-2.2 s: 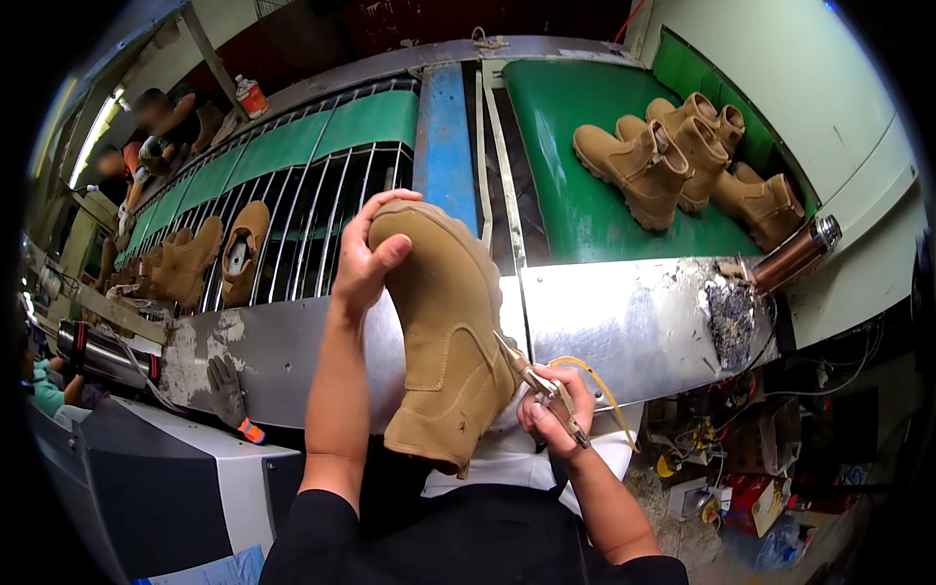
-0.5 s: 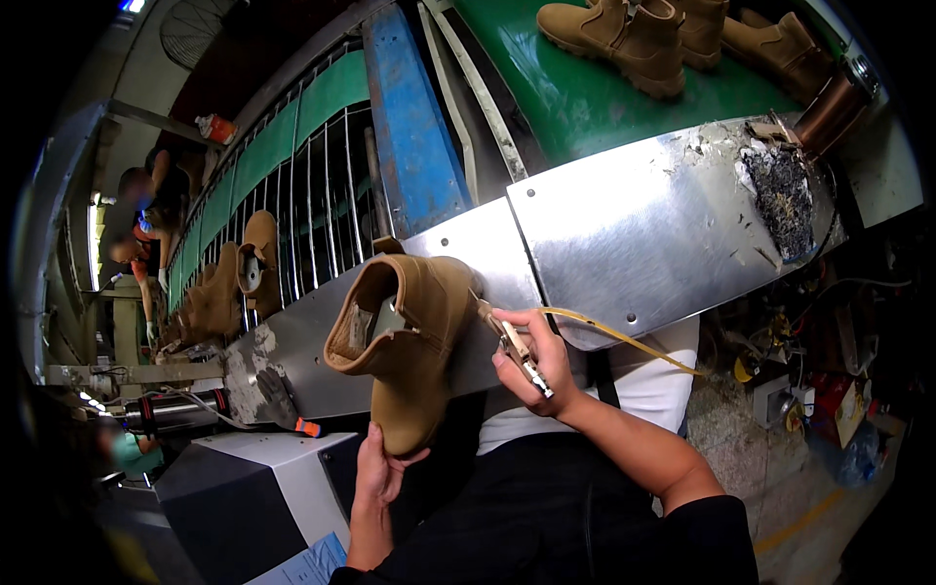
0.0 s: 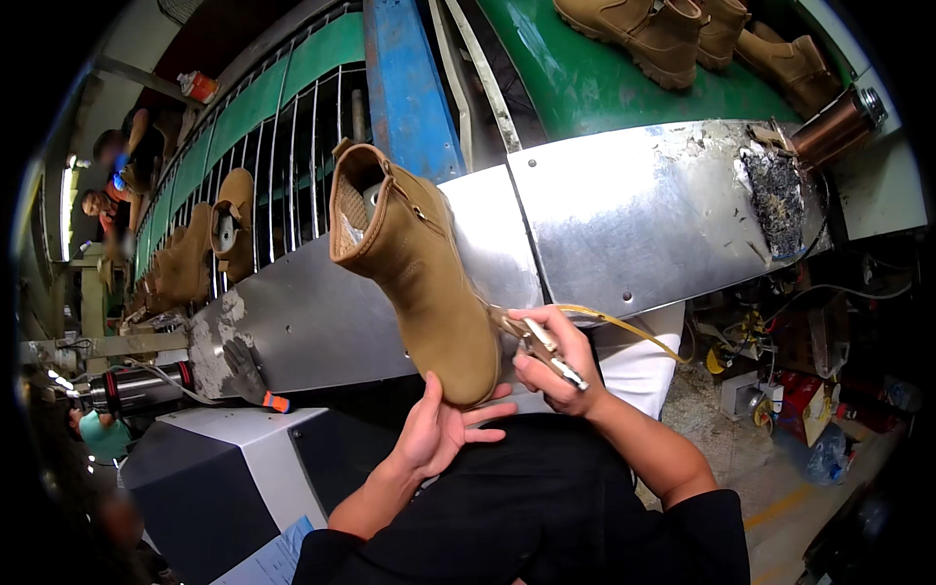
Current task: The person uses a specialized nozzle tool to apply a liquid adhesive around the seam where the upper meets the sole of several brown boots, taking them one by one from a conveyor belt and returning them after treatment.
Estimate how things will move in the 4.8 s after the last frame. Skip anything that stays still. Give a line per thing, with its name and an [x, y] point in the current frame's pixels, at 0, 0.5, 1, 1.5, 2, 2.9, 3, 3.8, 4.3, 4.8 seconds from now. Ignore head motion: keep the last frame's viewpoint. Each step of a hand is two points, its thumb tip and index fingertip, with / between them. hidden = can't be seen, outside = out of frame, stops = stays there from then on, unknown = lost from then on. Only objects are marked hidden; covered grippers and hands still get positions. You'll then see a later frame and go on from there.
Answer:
metal glue nozzle tool with yellow hose: [540, 347] [624, 357] [589, 353] [740, 232] [730, 239] [747, 230] [749, 235] [731, 227] [739, 234] [728, 226]
brown suede boot: [421, 278] [425, 294] [434, 301] [439, 301] [486, 39] outside stops
brown suede boot: [233, 222] [233, 222] [233, 222] [233, 222] [233, 222] [233, 222] [233, 222] [247, 197] [329, 271] [328, 335]
left hand: [427, 366]/[487, 366] [504, 332]/[568, 355] [525, 277]/[594, 286] [344, 321]/[360, 299] outside [596, 584]/[672, 498] [541, 534]/[572, 439] [244, 242]/[240, 227] [376, 360]/[362, 286] [384, 278]/[342, 227]
right hand: [521, 360]/[514, 317] [598, 374]/[593, 332] [569, 363]/[581, 323] [734, 224]/[736, 196] [720, 233]/[727, 205] [738, 227]/[748, 197] [739, 229]/[750, 199] [725, 220]/[733, 196] [730, 227]/[739, 200] [717, 223]/[724, 197]

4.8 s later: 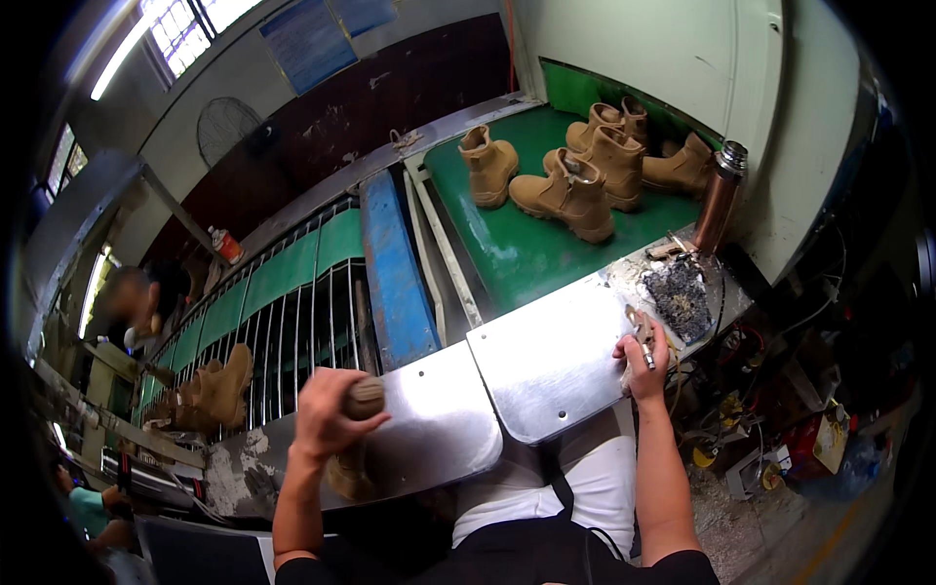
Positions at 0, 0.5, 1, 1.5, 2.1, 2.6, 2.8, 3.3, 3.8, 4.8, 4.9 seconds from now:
metal glue nozzle tool with yellow hose: [642, 338] [648, 373] [469, 360] [507, 416] [518, 436] [482, 431] [486, 430] [495, 445] [550, 459] [588, 432] [613, 407]
brown suede boot: [352, 431] [407, 408] [411, 392] [408, 385] [396, 408] [380, 429] [389, 436] [417, 413] [429, 413] [426, 424] [426, 424]
left hand: [387, 414]/[360, 378] [378, 372]/[357, 317] [395, 349]/[381, 295] [362, 329]/[367, 285] [311, 343]/[321, 319] [317, 459]/[329, 459] [343, 487]/[356, 493] [410, 483]/[445, 488] [462, 465]/[513, 477] [486, 511]/[503, 466] [376, 530]/[387, 483]
right hand: [630, 340]/[635, 318] [639, 363]/[642, 344] [459, 381]/[447, 336] [498, 426]/[493, 395] [510, 444]/[502, 420] [470, 434]/[469, 408] [473, 433]/[473, 407] [481, 450]/[480, 423] [536, 470]/[530, 446] [578, 443]/[574, 414] [607, 413]/[603, 386]

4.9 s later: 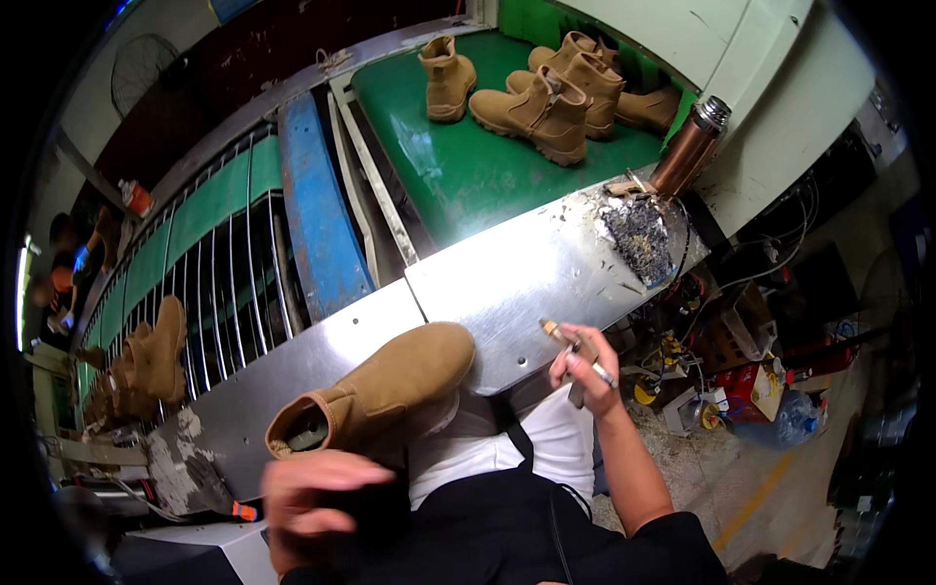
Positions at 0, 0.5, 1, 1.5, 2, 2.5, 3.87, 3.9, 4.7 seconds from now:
metal glue nozzle tool with yellow hose: [576, 352] [601, 274] [602, 275] [610, 277] [627, 287] [630, 286] [623, 281] [615, 278] [637, 274]
brown suede boot: [377, 389] [395, 358] [536, 133] stops
brown suede boot: [161, 352] [161, 352] [161, 352] [161, 352] [161, 352] [161, 352] [270, 389] [266, 397] [328, 419]
left hand: [352, 538]/[351, 482] [316, 322]/[324, 324] [498, 187]/[498, 185] [335, 336]/[337, 329] [369, 329]/[370, 323] [325, 317]/[311, 298] [311, 432]/[282, 406] [299, 404]/[263, 372] [262, 428]/[227, 350]
right hand: [572, 361]/[563, 329] [591, 275]/[591, 254] [586, 274]/[590, 250] [598, 278]/[603, 258] [610, 279]/[618, 252] [625, 264]/[633, 235] [607, 275]/[610, 249] [605, 275]/[607, 248] [629, 261]/[641, 244]

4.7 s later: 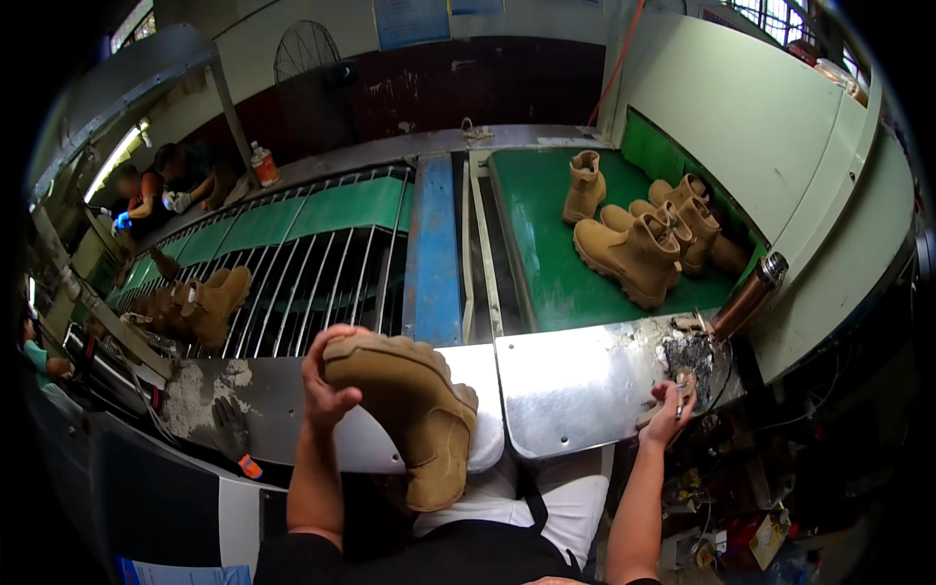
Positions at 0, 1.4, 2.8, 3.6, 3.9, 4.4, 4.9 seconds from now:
metal glue nozzle tool with yellow hose: [677, 399] [489, 430] [462, 436] [529, 463] [524, 466] [525, 457] [677, 393]
brown suede boot: [417, 412] [408, 375] [386, 405] [396, 411] [395, 410] [392, 412] [402, 420]
left hand: [357, 396]/[348, 329] [360, 290]/[374, 268] [358, 464]/[389, 475] [441, 448]/[486, 476] [458, 426]/[509, 450] [469, 468]/[481, 439] [343, 396]/[349, 390]
right hand: [674, 386]/[688, 375] [481, 438]/[482, 410] [452, 437]/[453, 414] [514, 468]/[508, 452] [510, 469]/[511, 447] [515, 464]/[510, 440] [675, 384]/[680, 369]

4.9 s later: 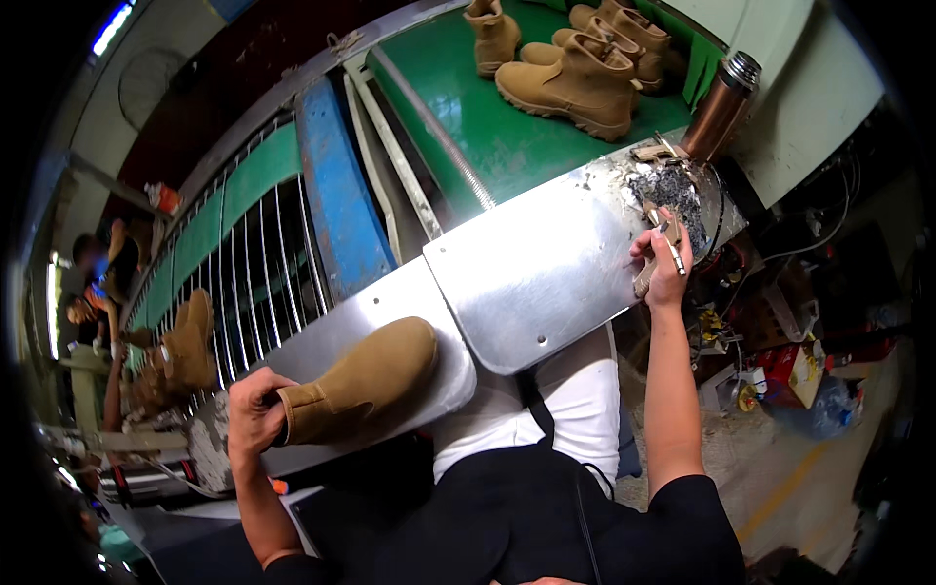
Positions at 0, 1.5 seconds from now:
metal glue nozzle tool with yellow hose: [663, 241] [685, 244]
brown suede boot: [358, 386] [523, 95]
left hand: [291, 395]/[291, 387] [222, 322]/[205, 318]
right hand: [656, 231]/[657, 210] [676, 232]/[683, 207]

